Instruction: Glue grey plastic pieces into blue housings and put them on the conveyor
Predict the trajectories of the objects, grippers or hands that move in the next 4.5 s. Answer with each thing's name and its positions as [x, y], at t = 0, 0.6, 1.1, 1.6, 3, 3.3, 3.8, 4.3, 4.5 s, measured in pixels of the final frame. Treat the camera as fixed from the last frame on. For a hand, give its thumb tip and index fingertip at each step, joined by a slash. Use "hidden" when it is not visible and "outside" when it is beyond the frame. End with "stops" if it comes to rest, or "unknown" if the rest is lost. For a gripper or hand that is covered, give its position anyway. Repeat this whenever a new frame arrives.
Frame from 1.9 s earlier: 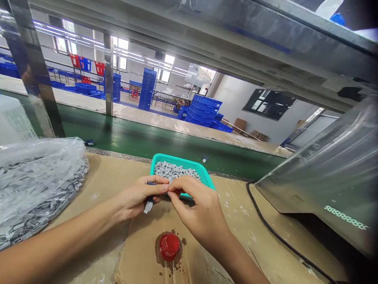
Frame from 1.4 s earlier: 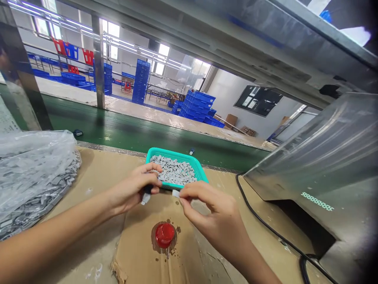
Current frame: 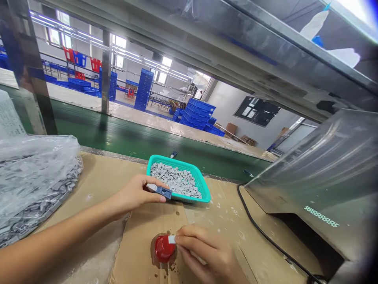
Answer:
blue housing with grey tip: [161, 191] [164, 199] [154, 174] [123, 139] [89, 139] stops
blue housing with grey tip: [174, 154] [174, 154] [174, 154] [174, 154] [173, 203] [161, 196] [166, 201] [168, 203] [168, 204]
small grey plastic piece: [172, 239] [170, 200] [157, 175] hidden hidden hidden hidden hidden hidden
small grey plastic piece: hidden hidden hidden hidden [174, 217] [173, 232] [172, 244] [175, 240] [175, 236]
left hand: [166, 200]/[169, 191] [172, 210]/[172, 201] [164, 175]/[163, 171] [127, 142]/[127, 134] [179, 222]/[172, 201] [162, 202]/[164, 196] [167, 207]/[160, 203] [165, 212]/[165, 203] [167, 212]/[166, 205]
right hand: [187, 242]/[175, 243] [180, 204]/[172, 205] [166, 200]/[159, 183] [183, 183]/[174, 181] [184, 219]/[173, 220] [183, 236]/[177, 239] [182, 249]/[177, 255] [184, 242]/[178, 246] [184, 238]/[179, 243]

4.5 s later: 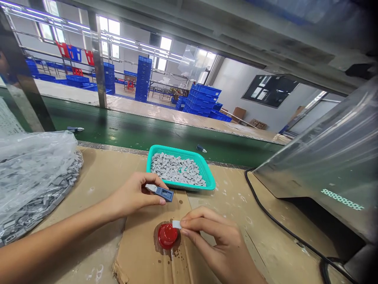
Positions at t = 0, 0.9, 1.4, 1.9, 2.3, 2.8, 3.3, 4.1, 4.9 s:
blue housing with grey tip: [162, 192] [159, 183] [149, 153] [146, 130] [123, 133] stops
blue housing with grey tip: [202, 148] [202, 148] [202, 148] [202, 148] [187, 135] [206, 123] [157, 164] [157, 176] [158, 176]
small grey plastic piece: [177, 224] [166, 187] hidden hidden hidden hidden hidden hidden hidden
small grey plastic piece: hidden hidden hidden hidden hidden [186, 162] [169, 175] [177, 228] [175, 223]
left hand: [168, 201]/[167, 193] [170, 195]/[167, 188] [157, 166]/[158, 160] [135, 140]/[136, 135] [178, 138]/[176, 135] [163, 140]/[162, 144] [170, 176]/[164, 178] [160, 187]/[170, 170] [160, 174]/[168, 169]
right hand: [186, 226]/[181, 231] [174, 199]/[165, 193] [187, 167]/[181, 163] [183, 173]/[175, 170] [185, 172]/[179, 170] [186, 163]/[185, 165] [171, 178]/[167, 179] [189, 233]/[180, 236] [189, 229]/[179, 233]

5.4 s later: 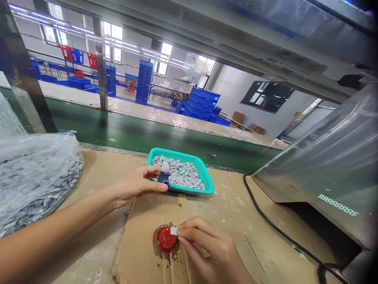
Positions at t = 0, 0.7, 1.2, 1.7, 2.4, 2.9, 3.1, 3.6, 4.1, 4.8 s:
blue housing with grey tip: [164, 177] [172, 186] [171, 186] [171, 171] hidden [150, 131] [146, 132] [134, 135] stops
blue housing with grey tip: [213, 155] [213, 155] [213, 155] [213, 155] [213, 155] [213, 155] [213, 155] [170, 131] [189, 166] [173, 181]
small grey plastic piece: [174, 230] [185, 185] [174, 188] [169, 178] hidden hidden hidden hidden hidden hidden
small grey plastic piece: hidden hidden hidden hidden hidden hidden hidden [185, 167] [177, 178] [184, 189]
left hand: [168, 188]/[170, 175] [175, 195]/[175, 183] [176, 196]/[169, 187] [169, 173]/[174, 166] [154, 158]/[159, 153] [138, 142]/[140, 135] [152, 143]/[152, 135] [154, 144]/[153, 138] [181, 177]/[176, 175] [184, 186]/[175, 184]
right hand: [188, 233]/[179, 237] [190, 188]/[186, 185] [181, 194]/[175, 195] [179, 188]/[164, 181] [186, 166]/[178, 164] [185, 176]/[174, 172] [185, 176]/[176, 173] [188, 170]/[183, 166] [175, 174]/[178, 168] [191, 196]/[183, 198]

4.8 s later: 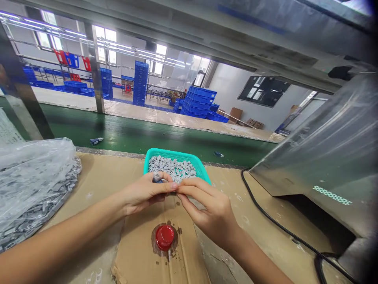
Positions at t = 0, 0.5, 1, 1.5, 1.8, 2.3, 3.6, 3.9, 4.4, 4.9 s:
blue housing with grey tip: [158, 179] [161, 177] [166, 181] [166, 181] [168, 183] [165, 181] [127, 143] stops
blue housing with grey tip: [219, 154] [219, 154] [219, 154] [219, 154] [219, 154] [219, 154] [219, 154] [181, 138] [180, 150] [153, 165]
small grey plastic piece: [178, 187] [170, 233] [172, 229] [177, 205] [179, 185] [173, 183] hidden hidden hidden hidden
small grey plastic piece: hidden hidden hidden hidden hidden hidden hidden hidden [172, 167] [165, 178]
left hand: [177, 184]/[169, 183] [169, 180]/[172, 175] [173, 182]/[174, 178] [171, 185]/[171, 178] [173, 190]/[172, 183] [173, 186]/[171, 181] [160, 145]/[166, 137] [170, 146]/[168, 145] [175, 163]/[169, 166] [169, 172]/[165, 175]
right hand: [185, 193]/[176, 195] [179, 238]/[172, 240] [182, 233]/[174, 237] [183, 210]/[178, 208] [182, 187]/[181, 184] [178, 191]/[170, 187] [182, 176]/[173, 174] [185, 170]/[176, 168] [171, 169]/[169, 162] [169, 174]/[163, 176]

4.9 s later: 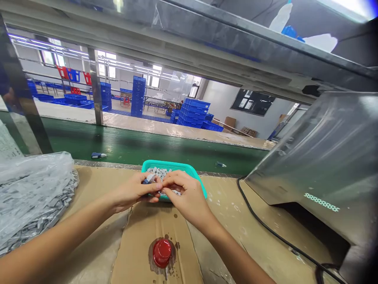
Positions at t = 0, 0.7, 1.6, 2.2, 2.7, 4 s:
blue housing with grey tip: [148, 180] [145, 199] [137, 203] [141, 198] [144, 198] [136, 161]
small grey plastic piece: [161, 190] [167, 203] [166, 247] [168, 240] [173, 229] hidden
left hand: [165, 184]/[161, 187] [168, 204]/[162, 206] [161, 198]/[163, 195] [158, 196]/[168, 184] [164, 195]/[169, 185] [138, 157]/[143, 153]
right hand: [165, 186]/[159, 188] [175, 207]/[169, 211] [177, 251]/[168, 259] [181, 244]/[172, 251] [182, 231]/[176, 236] [178, 176]/[172, 169]

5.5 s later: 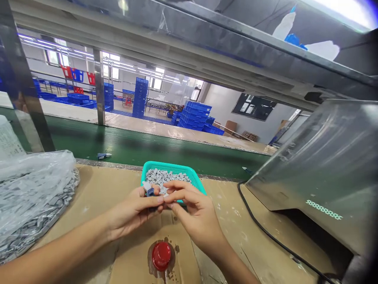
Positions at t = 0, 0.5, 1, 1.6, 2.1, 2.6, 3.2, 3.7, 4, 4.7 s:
blue housing with grey tip: [149, 191] [147, 196] [150, 195] [156, 196] [153, 203] [165, 207] [161, 203] [152, 187] [125, 158] [130, 155]
small grey plastic piece: [165, 201] [166, 209] [165, 252] [169, 243] [165, 243] [174, 203] [165, 203] [153, 189] hidden hidden
left hand: [166, 198]/[161, 193] [167, 207]/[154, 202] [158, 204]/[163, 192] [160, 199]/[163, 189] [158, 190]/[156, 193] [166, 209]/[167, 209] [165, 203]/[165, 202] [152, 181]/[159, 180] [128, 157]/[131, 154] [127, 159]/[132, 153]
right hand: [170, 199]/[163, 201] [176, 214]/[163, 217] [176, 256]/[167, 260] [179, 248]/[169, 252] [177, 246]/[168, 252] [180, 206]/[176, 203] [174, 208]/[166, 208] [152, 196]/[152, 175] [175, 183]/[168, 179] [175, 189]/[168, 188]

